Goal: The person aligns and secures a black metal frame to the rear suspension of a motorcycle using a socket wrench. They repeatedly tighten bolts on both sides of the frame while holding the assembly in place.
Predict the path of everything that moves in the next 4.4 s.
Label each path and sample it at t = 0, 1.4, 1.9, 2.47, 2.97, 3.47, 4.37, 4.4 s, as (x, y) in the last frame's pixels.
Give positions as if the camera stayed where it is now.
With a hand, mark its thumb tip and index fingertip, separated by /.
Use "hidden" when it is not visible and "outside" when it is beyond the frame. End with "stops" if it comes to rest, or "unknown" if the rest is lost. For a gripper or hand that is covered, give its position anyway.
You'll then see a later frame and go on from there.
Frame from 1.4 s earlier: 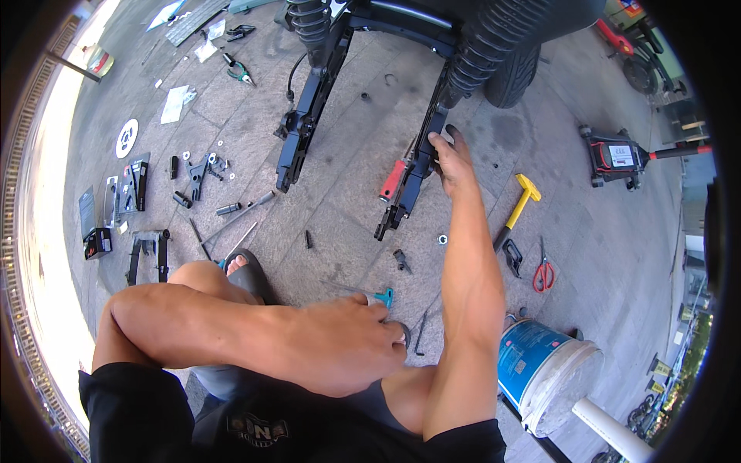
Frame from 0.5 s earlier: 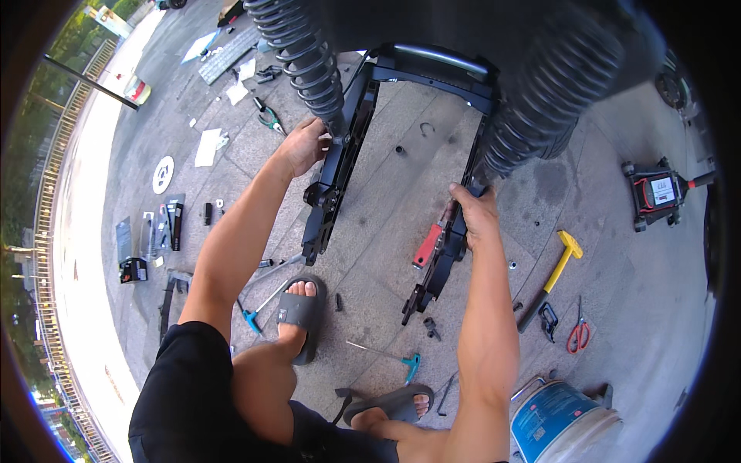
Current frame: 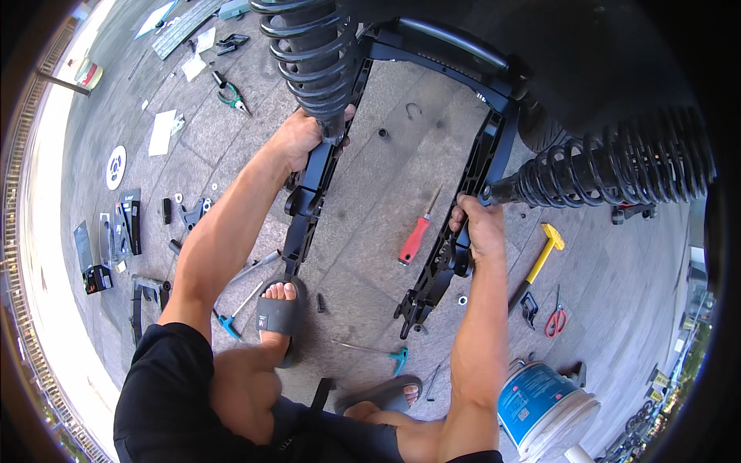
black metal swingarm frame: (472, 191) (469, 201) (472, 202) stops
left hand: (354, 108)/(348, 115) (383, 58)/(365, 25) (390, 61)/(374, 25) (389, 59)/(376, 25) (389, 58)/(379, 24) (392, 59)/(381, 32) (383, 40)/(382, 14) (382, 39)/(381, 13)
right hand: (460, 198)/(461, 193) (494, 118)/(518, 107) (499, 107)/(518, 97) (498, 106)/(517, 92) (498, 106)/(517, 89) (504, 112)/(515, 100) stops

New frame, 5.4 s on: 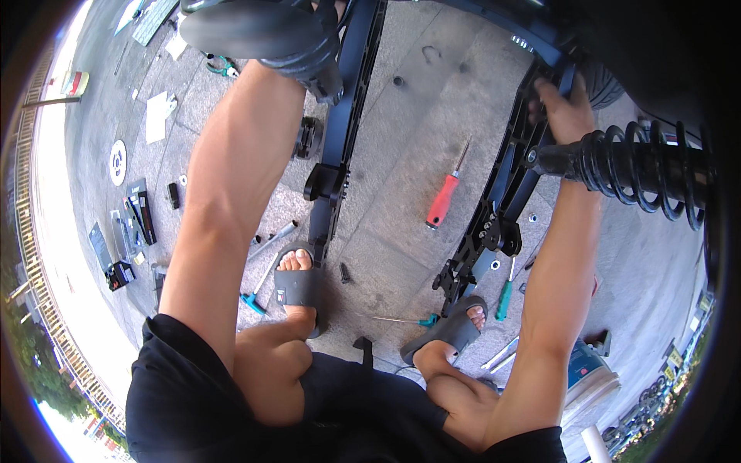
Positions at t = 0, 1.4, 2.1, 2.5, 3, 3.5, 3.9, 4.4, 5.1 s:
left hand: outside outside outside outside outside (363, 148)/(348, 120) (362, 144)/(355, 119) (367, 140)/(358, 116) (352, 136)/(348, 107)
right hand: (541, 80)/(549, 70) (544, 94)/(548, 87) (549, 81)/(565, 76) (547, 74)/(566, 50) (544, 72)/(563, 45) (541, 71)/(558, 42) (552, 73)/(560, 46) (545, 69)/(557, 41) (523, 87)/(533, 84)

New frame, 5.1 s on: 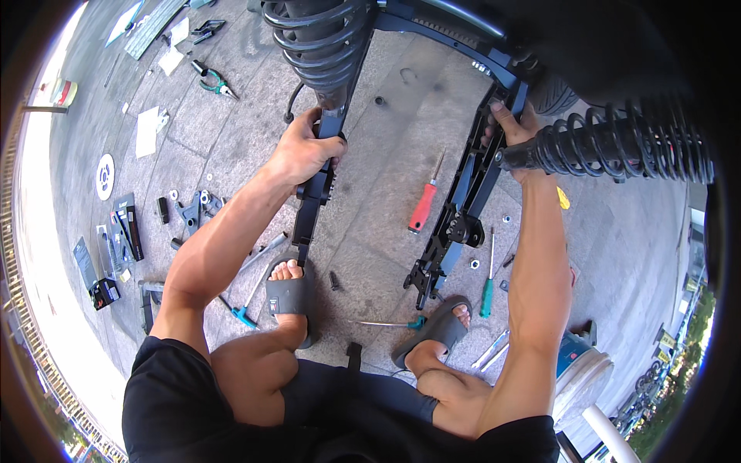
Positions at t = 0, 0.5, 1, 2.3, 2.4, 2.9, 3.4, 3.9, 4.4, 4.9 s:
left hand: (343, 147)/(338, 123) (350, 141)/(342, 124) (340, 131)/(339, 120) outside outside outside (305, 110)/(296, 87) (332, 142)/(326, 111) (329, 134)/(325, 113) (324, 138)/(320, 118)
right hand: (490, 99)/(499, 96) (504, 99)/(510, 94) (500, 103)/(509, 94) (496, 102)/(503, 96) (495, 102)/(502, 97) (489, 102)/(499, 103) (491, 99)/(502, 98) (508, 89)/(534, 61) (503, 87)/(526, 64) (500, 86)/(521, 66)

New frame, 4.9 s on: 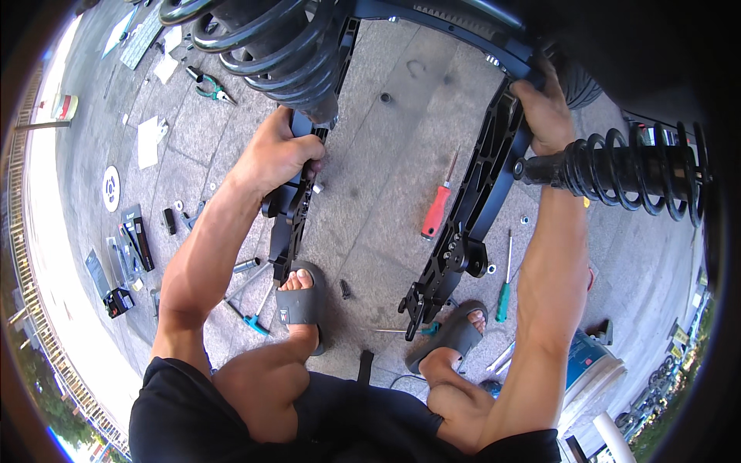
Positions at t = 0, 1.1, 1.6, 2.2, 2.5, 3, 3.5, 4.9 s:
black metal swingarm frame: (486, 183) (490, 179) (498, 180) (496, 179) (494, 172) (461, 146) (456, 151) (451, 158)
left hand: (321, 148)/(317, 125) (323, 147)/(319, 118) (336, 148)/(326, 124) (337, 146)/(329, 120) (351, 142)/(340, 111) outside outside outside
right hand: (517, 79)/(538, 55) (517, 81)/(545, 49) (529, 87)/(549, 48) (518, 73)/(530, 57) (512, 85)/(520, 87) (532, 105)/(534, 112) (541, 100)/(542, 109) (522, 106)/(529, 108)

